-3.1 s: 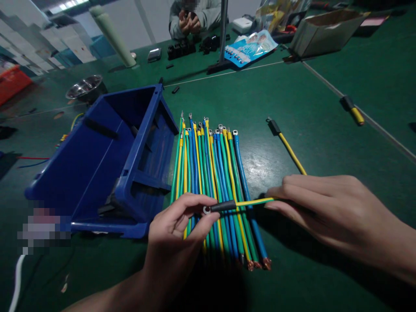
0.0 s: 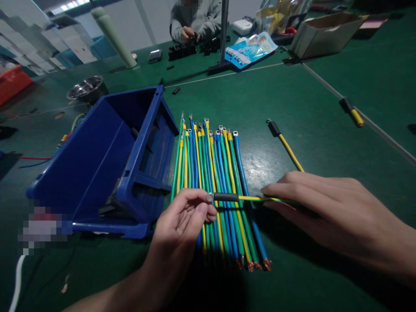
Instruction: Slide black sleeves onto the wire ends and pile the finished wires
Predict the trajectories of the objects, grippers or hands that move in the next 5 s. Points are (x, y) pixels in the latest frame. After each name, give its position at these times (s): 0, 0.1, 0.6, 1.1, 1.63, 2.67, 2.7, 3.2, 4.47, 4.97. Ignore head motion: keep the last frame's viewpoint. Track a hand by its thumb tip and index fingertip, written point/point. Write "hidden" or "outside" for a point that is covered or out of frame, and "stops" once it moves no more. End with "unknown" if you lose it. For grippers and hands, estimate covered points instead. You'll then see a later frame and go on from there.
green-yellow wire with black sleeve: (270, 199) (281, 183) (297, 181) (285, 178) (291, 170) (317, 167) stops
bunch of mixed colored wires: hidden hidden hidden (402, 164) (402, 164) (402, 164) (402, 164) outside (390, 154) (337, 168)
left hand: (208, 201)/(210, 203) (208, 204)/(215, 201) (244, 254)/(239, 204) (238, 255)/(240, 208) (244, 256)/(240, 207) (220, 237)/(237, 207) (219, 237)/(237, 207) (239, 249)/(243, 205) (230, 247)/(241, 206) (246, 261)/(242, 208)
right hand: (278, 204)/(267, 197) (288, 194)/(274, 181) (286, 174)/(282, 164) (277, 175)/(271, 157) (287, 170)/(277, 149) (373, 139)/(406, 147) (375, 140)/(412, 149) (374, 156)/(398, 162) (371, 164)/(391, 168) unknown

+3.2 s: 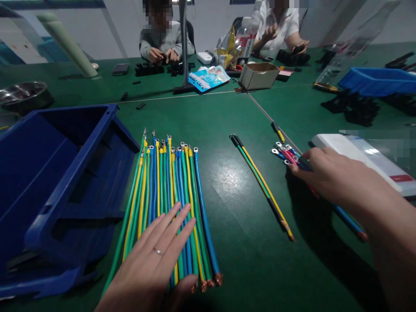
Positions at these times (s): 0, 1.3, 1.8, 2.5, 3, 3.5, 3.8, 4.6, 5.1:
bunch of mixed colored wires: (315, 184) (294, 166) (264, 179) (217, 199) (209, 200) stops
short red wire with ring terminal: hidden hidden hidden (208, 159) (198, 180) (200, 179) (202, 172) (238, 172) (234, 174)
left hand: (194, 270)/(197, 222) (186, 270)/(197, 223) (195, 283)/(197, 225) (183, 269)/(197, 223) (190, 273)/(197, 223) (193, 260)/(200, 225) (207, 305)/(200, 227) (206, 309)/(200, 226) unknown

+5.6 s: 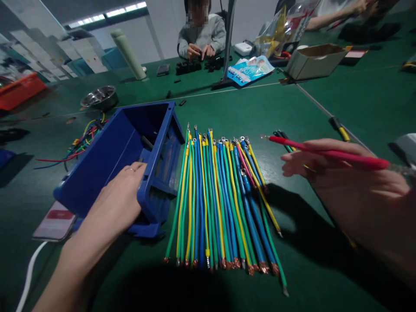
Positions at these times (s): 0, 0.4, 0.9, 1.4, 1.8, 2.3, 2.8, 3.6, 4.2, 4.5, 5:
short red wire with ring terminal: (328, 153) (296, 159) (300, 163) (296, 188) (267, 204) (263, 211) (260, 217) (257, 213) (253, 219) stops
black sleeve: hidden hidden (136, 178) (205, 236) (212, 213) (218, 215) (222, 219) (233, 214) (234, 220) stops
left hand: (153, 174)/(157, 173) (152, 181)/(155, 189) (149, 173)/(152, 175) (216, 239)/(234, 233) (213, 217)/(221, 205) (215, 213)/(228, 209) (221, 217)/(232, 213) (220, 217)/(226, 211) (223, 222)/(230, 215) (219, 215)/(226, 227) (223, 218)/(225, 241)
right hand: outside/(308, 153) (298, 167)/(296, 153) (298, 166)/(289, 149) (280, 193)/(270, 186) (271, 207)/(259, 202) (268, 215)/(253, 208) (262, 223)/(247, 212) (267, 222)/(249, 212) (264, 227)/(241, 213) (262, 223)/(245, 211) (257, 225)/(242, 212)

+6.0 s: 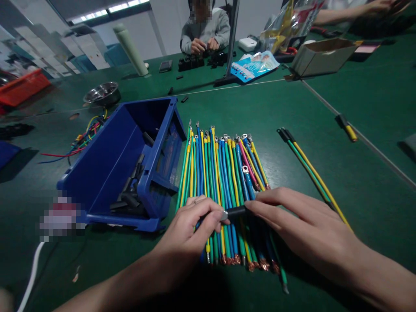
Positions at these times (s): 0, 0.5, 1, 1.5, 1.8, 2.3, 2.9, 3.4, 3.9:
short red wire with ring terminal: (259, 208) (258, 211) (260, 211) (259, 212) (260, 213) (260, 213) (261, 217) (283, 192) (309, 159)
black sleeve: (237, 211) (237, 214) (240, 215) (239, 215) (239, 217) (238, 216) (239, 219) (262, 181) (293, 149)
left hand: (218, 208)/(223, 230) (219, 209)/(220, 233) (222, 212)/(226, 231) (224, 215)/(228, 223) (222, 216)/(227, 228) (223, 216)/(226, 231) (217, 214)/(225, 231) (240, 268)/(233, 196) (237, 263)/(233, 198)
right hand: (265, 216)/(249, 207) (257, 221)/(243, 206) (261, 220)/(248, 215) (258, 220)/(245, 210) (261, 221)/(246, 214) (259, 222)/(245, 212) (258, 222)/(249, 220) (275, 191)/(271, 184) (299, 169)/(295, 163)

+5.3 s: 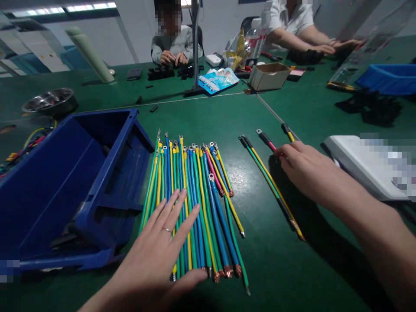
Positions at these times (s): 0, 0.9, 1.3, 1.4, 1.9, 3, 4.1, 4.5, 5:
short red wire with ring terminal: (276, 152) (290, 147) stops
black sleeve: (265, 140) (279, 136) stops
pink-red wire with thin red lead: (214, 172) (214, 172) (214, 172) (214, 172) (215, 172) (221, 169) (241, 191) (242, 191) (253, 190)
left hand: (201, 264)/(201, 208) (202, 269)/(202, 208) (203, 273)/(200, 208) unknown
right hand: (280, 158)/(276, 156) (260, 168)/(258, 165) (217, 223)/(212, 212) (216, 226)/(211, 218) (224, 191)/(220, 182) (230, 181)/(234, 184) (255, 179)/(257, 183) (261, 182)/(257, 185) (280, 191)/(269, 191)

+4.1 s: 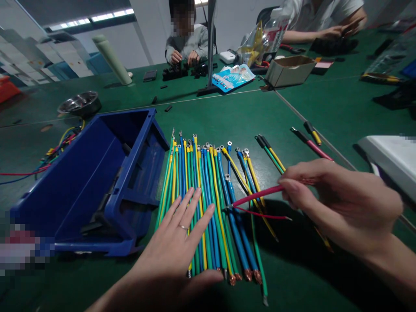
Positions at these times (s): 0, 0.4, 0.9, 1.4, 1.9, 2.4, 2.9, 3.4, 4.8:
pink-red wire with thin red lead: (261, 194) (262, 194) (274, 194) (336, 213) (290, 214) (286, 219) (279, 225) (271, 232) (265, 203)
left hand: (221, 279)/(215, 206) (221, 282)/(216, 207) (219, 282)/(214, 208) (219, 264)/(215, 206) (258, 246)/(240, 192) (246, 253)/(259, 222) (261, 267)/(258, 224) (259, 261)/(256, 227) (264, 266)/(257, 228)
right hand: (279, 182)/(281, 187) (285, 186)/(281, 189) (311, 196)/(296, 195) outside/(364, 192) (260, 178)/(266, 186) (252, 188)/(260, 188) (251, 192)/(257, 194) (253, 190)/(253, 193) (243, 194)/(241, 182)

